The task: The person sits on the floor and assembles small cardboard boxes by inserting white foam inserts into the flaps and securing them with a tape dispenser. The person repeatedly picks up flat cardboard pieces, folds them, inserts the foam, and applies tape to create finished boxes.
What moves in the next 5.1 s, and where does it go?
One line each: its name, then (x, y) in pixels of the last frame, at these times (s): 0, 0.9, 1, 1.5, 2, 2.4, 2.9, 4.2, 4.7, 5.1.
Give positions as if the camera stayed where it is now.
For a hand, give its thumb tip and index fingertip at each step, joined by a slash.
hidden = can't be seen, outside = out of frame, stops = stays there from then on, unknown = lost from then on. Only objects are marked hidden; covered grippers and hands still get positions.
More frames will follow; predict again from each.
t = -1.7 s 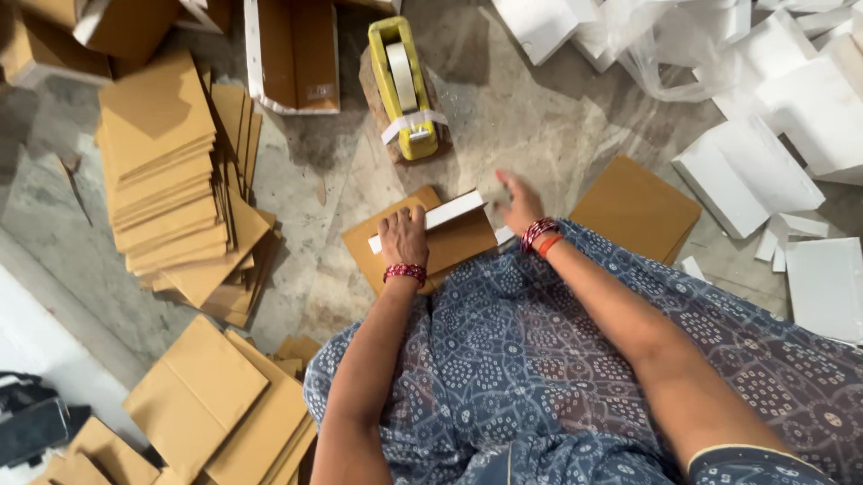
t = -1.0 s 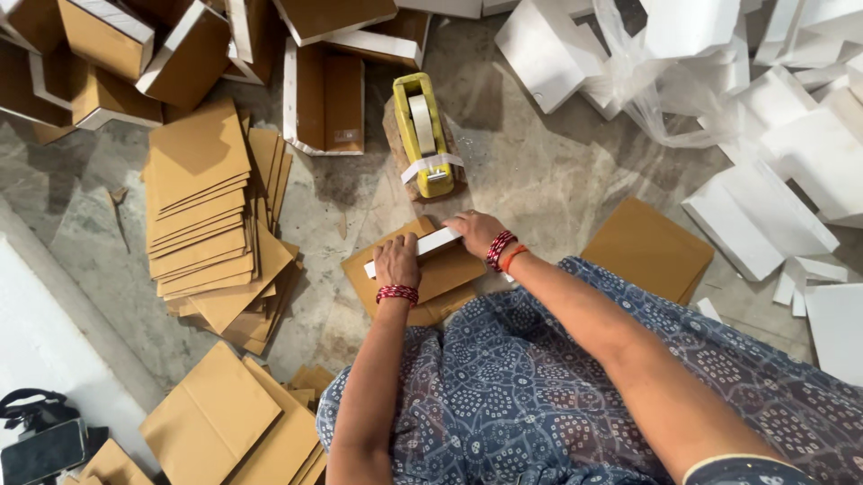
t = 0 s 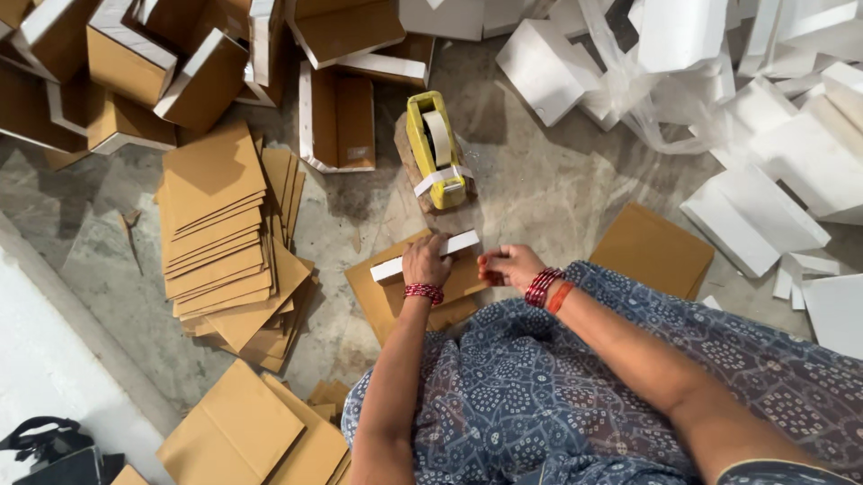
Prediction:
cardboard-lined foam corner piece: (438, 269) (437, 271) (440, 272) (438, 277) (439, 272) (462, 274) (490, 252) (492, 261) (498, 260) (502, 269)
left hand: (451, 259)/(448, 241) (453, 264)/(449, 244) (453, 265)/(450, 243) (457, 263)/(453, 243) (457, 261)/(451, 244) (427, 267)/(422, 248) (460, 256)/(448, 236) (452, 253)/(454, 249) (453, 255)/(442, 235) (464, 262)/(455, 250)
right hand: (486, 261)/(484, 262) (472, 218)/(471, 222) (454, 214)/(453, 217) (451, 250)/(462, 247) (466, 246)/(462, 233) (490, 262)/(482, 235) (437, 173)/(443, 173) (446, 207)/(447, 206) (460, 239)/(464, 240) (464, 252)/(460, 238)

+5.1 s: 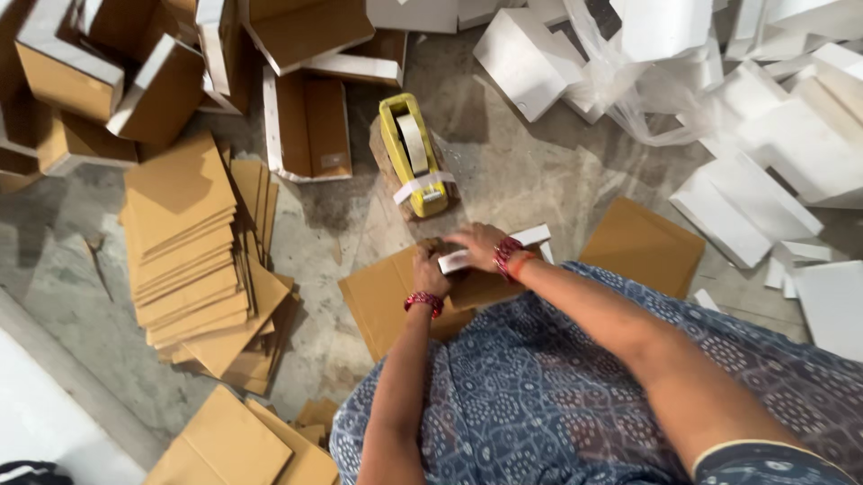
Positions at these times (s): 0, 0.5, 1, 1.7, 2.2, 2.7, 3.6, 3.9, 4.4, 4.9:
cardboard-lined foam corner piece: (494, 268) (469, 255) (427, 267) (429, 264) (432, 266) (436, 279) (449, 288) (444, 286) (479, 251) (486, 244)
left hand: (455, 263)/(445, 251) (448, 237)/(438, 225) (430, 249)/(438, 229) (435, 245)/(441, 222) (435, 248)/(448, 230) (437, 261)/(443, 244) (455, 278)/(459, 263) (413, 284)/(411, 265) (448, 252)/(442, 230) (450, 246)/(443, 226)
right hand: (455, 253)/(450, 239) (479, 239)/(493, 227) (432, 167)/(442, 166) (466, 256)/(462, 254) (469, 248)/(479, 239) (434, 204)/(438, 210) (473, 255)/(464, 240) (473, 272)/(468, 250) (424, 165)/(431, 161) (464, 260)/(465, 263)

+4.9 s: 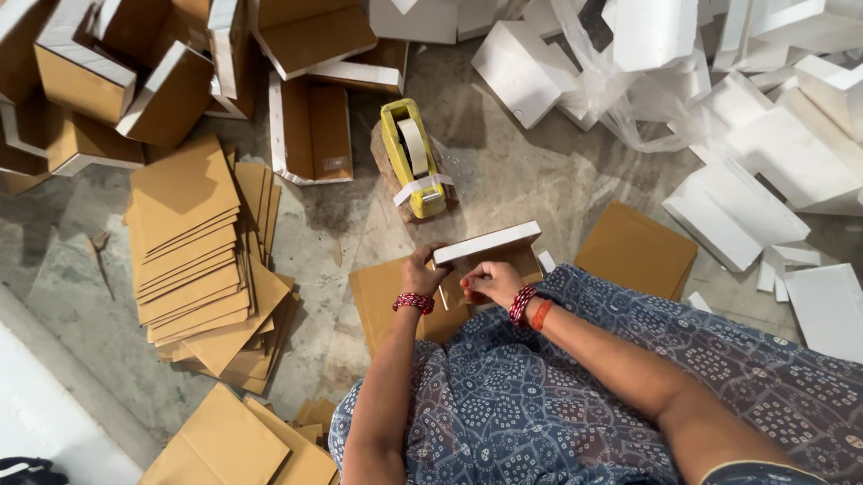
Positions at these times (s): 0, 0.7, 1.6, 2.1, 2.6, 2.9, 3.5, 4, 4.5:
cardboard-lined foam corner piece: (488, 263) (495, 266) (498, 274) (496, 282) hidden hidden hidden hidden hidden
white L-shaped foam insert: (525, 73) (525, 73) (525, 73) (525, 73) (525, 73) (529, 66) (568, 191) (506, 254) (529, 262)
brown creased cardboard sheet: (388, 296) (388, 296) (388, 296) (388, 296) (388, 296) (388, 296) (388, 296) (437, 295) (443, 286)
left hand: (452, 265)/(445, 245) (461, 268)/(455, 250) (467, 273)/(453, 248) (468, 289)/(455, 265) (426, 299)/(389, 255) (430, 302)/(398, 250) (428, 295)/(399, 245) (429, 313)/(405, 266) (418, 286)/(399, 263)
right hand: (467, 279)/(467, 282) (468, 278)/(470, 278) (460, 244)/(465, 243) (517, 255)/(513, 251) (499, 16)/outside (534, 119)/(555, 106) (567, 209)/(573, 206) (520, 211)/(500, 202) (505, 217)/(492, 217)

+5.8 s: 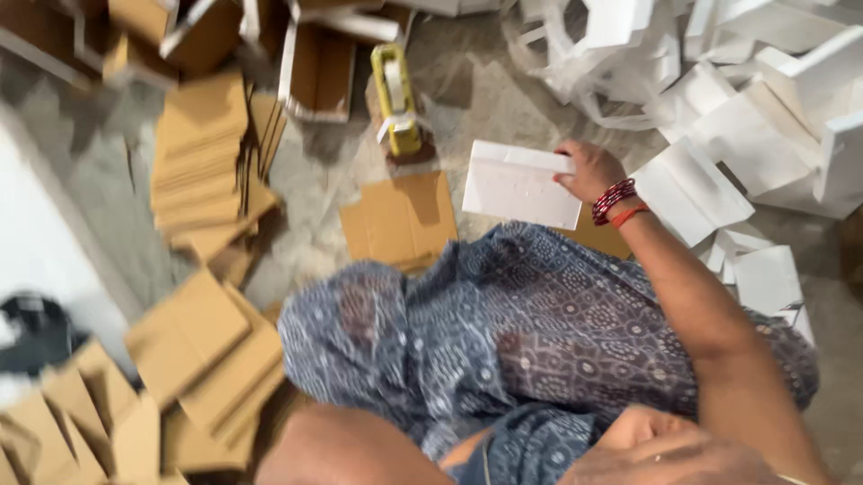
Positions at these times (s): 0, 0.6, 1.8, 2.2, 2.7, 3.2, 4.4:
white L-shaped foam insert: (523, 185) (525, 193) (448, 200) (415, 215) (406, 214) (405, 206) (418, 201)
brown creased cardboard sheet: (409, 216) (409, 216) (402, 189) (406, 175) (397, 171) hidden hidden
left hand: outside/(704, 482) (511, 319)/(532, 310) (376, 194)/(378, 167) (375, 181)/(388, 154) (388, 183)/(400, 173) (396, 201)/(395, 178) (395, 197)/(399, 173)
right hand: (553, 178)/(560, 154) (552, 188)/(556, 166) (469, 178)/(456, 178) (442, 192)/(430, 190) (430, 183)/(414, 165) (427, 179)/(418, 160) (573, 245)/(587, 201)

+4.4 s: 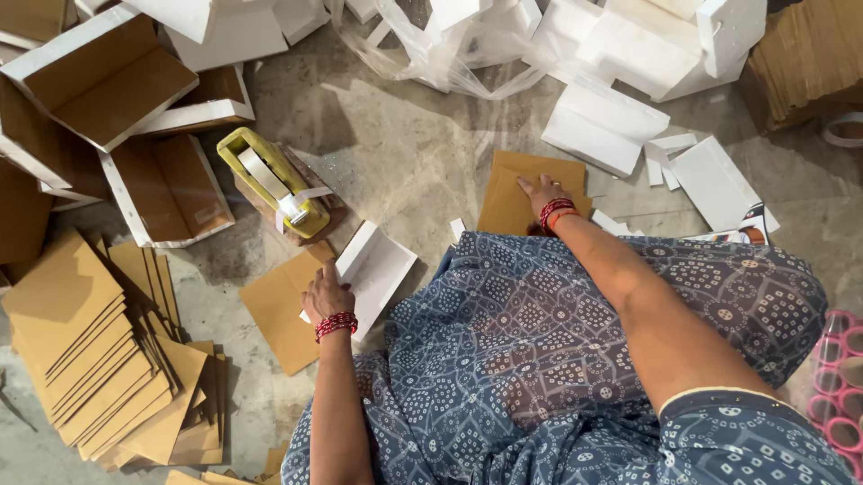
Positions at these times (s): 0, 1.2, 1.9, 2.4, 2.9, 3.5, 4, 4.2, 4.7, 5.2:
white L-shaped foam insert: (367, 275) (354, 261) (347, 265) (343, 272) (327, 281) (328, 272) (334, 274) (335, 277) (334, 277) (344, 278)
brown creased cardboard sheet: (531, 195) (386, 276) (377, 274) (373, 276) (360, 290) (361, 280) (368, 284) (368, 283) (369, 283) (377, 285)
right hand: (529, 223)/(517, 176) (371, 271)/(371, 270) (367, 233)/(355, 215) (365, 239)/(347, 241) (324, 199)/(328, 191) (377, 257)/(379, 259) (379, 252)/(384, 242) (376, 229)/(372, 229) (325, 230)/(334, 231) (369, 262)/(378, 251)

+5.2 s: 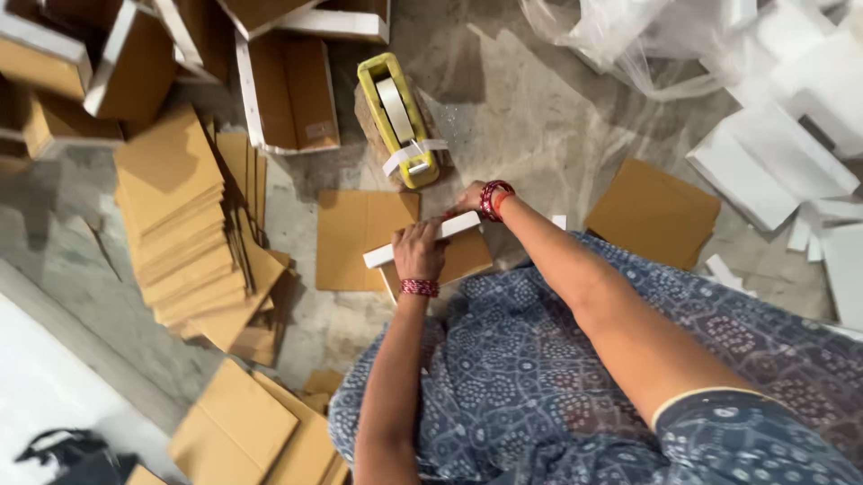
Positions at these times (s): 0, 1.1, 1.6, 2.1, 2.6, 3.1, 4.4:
white L-shaped foam insert: (425, 241) (458, 223) (487, 214) (496, 224) (491, 219) (499, 224) (452, 221)
brown creased cardboard sheet: (449, 259) (472, 249) (479, 248) (505, 249) (485, 252) (492, 258) (470, 238)
left hand: (445, 245)/(441, 226) (431, 240)/(421, 224) (451, 233)/(440, 215) (448, 244)/(453, 218) (454, 239)/(444, 224) (459, 240)/(449, 229) (441, 222)/(429, 203)
right hand: (447, 233)/(458, 225) (446, 172)/(447, 162) (453, 215)/(455, 216) (464, 246)/(460, 247) (459, 227)/(470, 228) (438, 201)/(445, 202) (476, 242)/(495, 240)

